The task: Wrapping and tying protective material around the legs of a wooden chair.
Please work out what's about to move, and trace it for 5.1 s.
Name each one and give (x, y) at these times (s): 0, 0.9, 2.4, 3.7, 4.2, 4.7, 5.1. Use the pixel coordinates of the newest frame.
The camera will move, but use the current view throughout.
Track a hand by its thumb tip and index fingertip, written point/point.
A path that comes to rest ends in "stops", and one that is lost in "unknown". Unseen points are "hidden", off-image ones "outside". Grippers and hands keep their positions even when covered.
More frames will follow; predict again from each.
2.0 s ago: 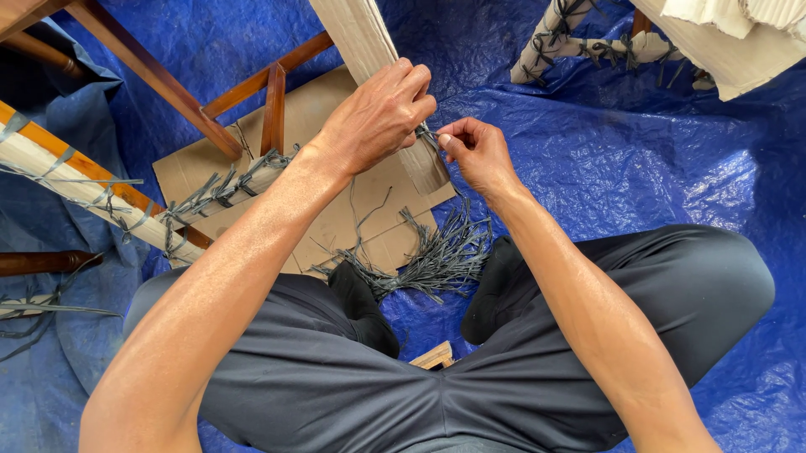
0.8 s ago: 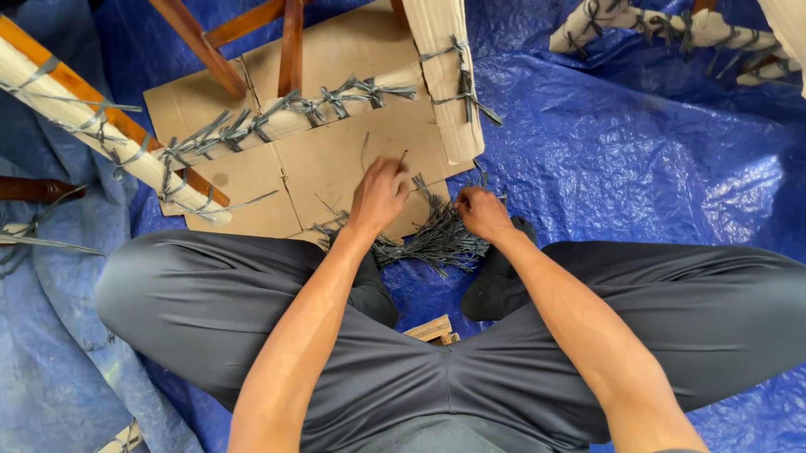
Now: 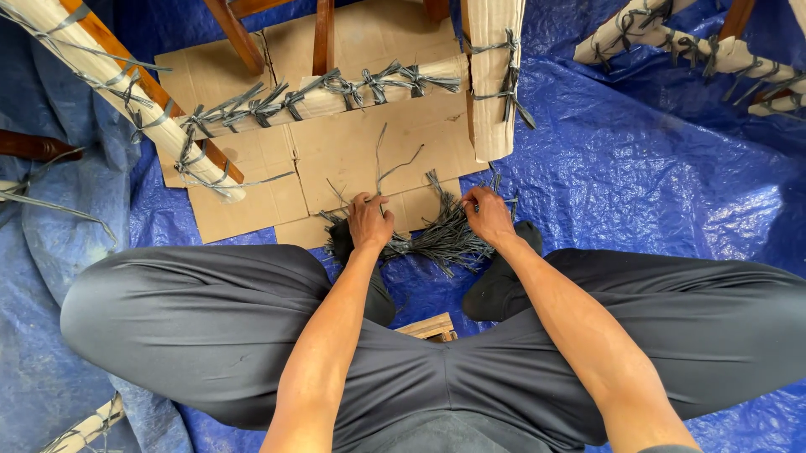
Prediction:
gray raffia tie string: hidden hidden (520, 124) (484, 129) (477, 134) (476, 146) (492, 139)
left hand: (387, 213)/(384, 201) (426, 223)/(425, 213) (447, 129)/(460, 134) (444, 140)/(444, 125) (462, 158)/(467, 139) (488, 170)/(497, 157) (475, 126)/(486, 105)
right hand: (468, 202)/(466, 201) (471, 201)/(468, 198) (506, 115)/(497, 118) (529, 128)/(506, 123) (493, 137)/(493, 128) (485, 149)/(471, 130) (499, 138)/(493, 137)

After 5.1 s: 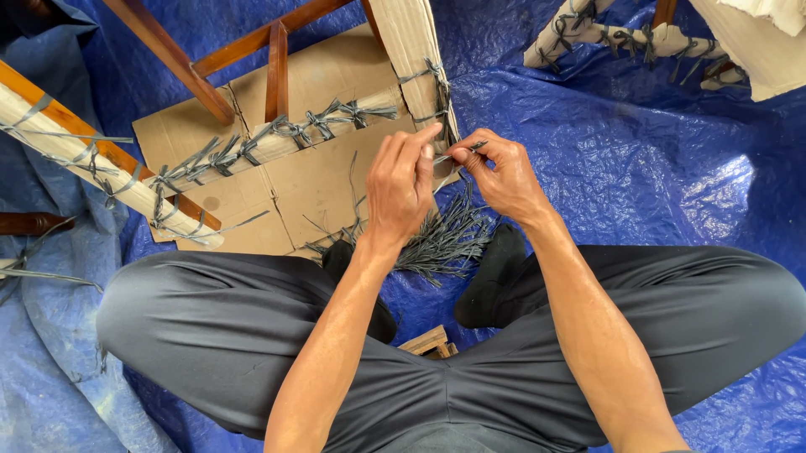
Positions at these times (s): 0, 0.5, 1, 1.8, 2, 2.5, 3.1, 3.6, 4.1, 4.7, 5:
gray raffia tie string: (448, 156) (452, 154) (452, 159) (450, 149) (451, 151) (450, 141) (450, 142) (438, 149) (459, 158) (472, 145) (471, 144)
left hand: (428, 147)/(436, 126) (457, 160)/(443, 141) (438, 155)/(441, 154) (439, 140)/(451, 155) (441, 138)/(452, 155) (422, 150)/(422, 148) (419, 153)/(418, 157) (436, 167)/(435, 166) (449, 130)/(446, 124) (458, 138)/(442, 130) (450, 133)/(444, 130)
right hand: (458, 154)/(452, 153) (457, 154)/(451, 155) (454, 155)/(452, 153) (454, 146)/(462, 145) (456, 144)/(462, 143) (475, 127)/(481, 134) (472, 116)/(476, 129) (437, 160)/(442, 146) (444, 163)/(454, 157) (467, 138)/(467, 141) (470, 136)/(469, 139)

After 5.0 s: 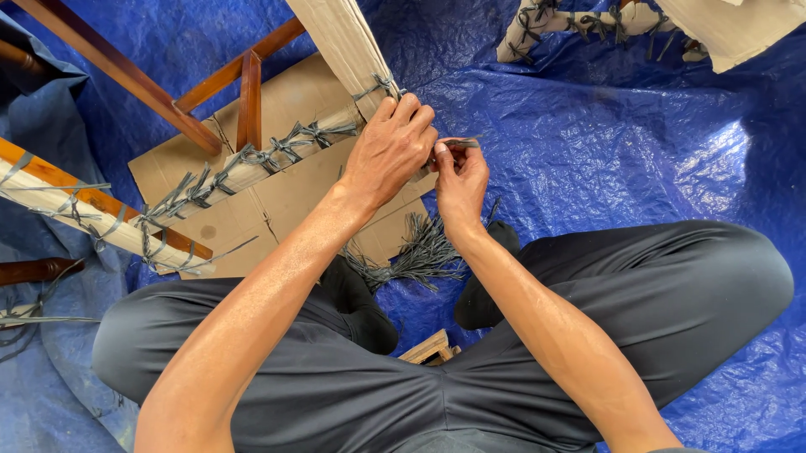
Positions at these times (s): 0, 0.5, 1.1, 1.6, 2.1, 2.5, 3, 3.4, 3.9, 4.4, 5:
gray raffia tie string: (442, 148) (429, 159) (422, 159) stops
left hand: (419, 140)/(413, 138) (419, 144)/(413, 141) (412, 147)/(419, 139) (422, 155)/(417, 146) (417, 160)/(416, 151) (416, 162)/(413, 147) (415, 157)/(413, 149) stops
right hand: (441, 141)/(441, 145) (433, 150)/(430, 154) (429, 151)/(426, 155) (428, 154)/(424, 157) (427, 153)/(424, 159) (421, 154)/(420, 158) (427, 149)/(424, 157) stops

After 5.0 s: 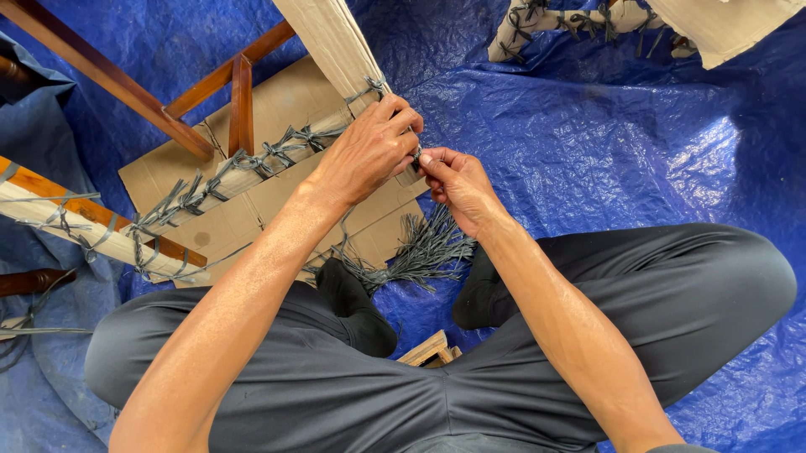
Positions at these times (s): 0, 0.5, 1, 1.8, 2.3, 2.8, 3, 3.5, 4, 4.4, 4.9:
gray raffia tie string: hidden hidden hidden hidden hidden hidden hidden hidden hidden (410, 249) (438, 245)
left hand: (410, 158)/(407, 152) (404, 162)/(410, 149) (397, 162)/(405, 149) (389, 157)/(404, 145) (367, 240)/(367, 228) (387, 254)/(384, 248) (381, 252)/(376, 250) (401, 271)/(397, 261) (391, 255)/(394, 261) (401, 249)/(403, 256) (411, 234)/(423, 239)
right hand: (423, 155)/(418, 163) (421, 156)/(421, 163) (425, 154)/(429, 162) (446, 144)/(442, 154) (463, 207)/(466, 209) (449, 208)/(449, 209) (450, 208)/(450, 209) (450, 210)/(448, 211) (452, 212)/(449, 213) (452, 214)/(449, 213) (461, 176)/(458, 189)

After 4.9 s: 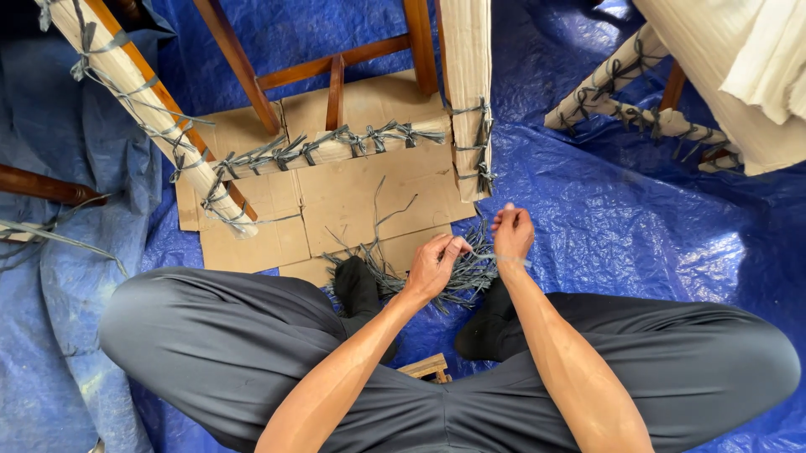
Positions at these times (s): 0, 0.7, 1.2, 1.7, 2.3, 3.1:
gray raffia tie string: (481, 255) (430, 192) (521, 14) (485, 25) (446, 37) (422, 36)
left hand: (461, 239)/(467, 248) (344, 201)/(372, 191) (280, 117)/(293, 115) (451, 22)/outside (443, 31)/(438, 53) (433, 33)/(423, 34)
right hand: (506, 204)/(499, 215) (517, 177)/(497, 204) (571, 32)/(572, 61) (492, 35)/(494, 32) (515, 18)/(530, 23) (501, 23)/(499, 12)

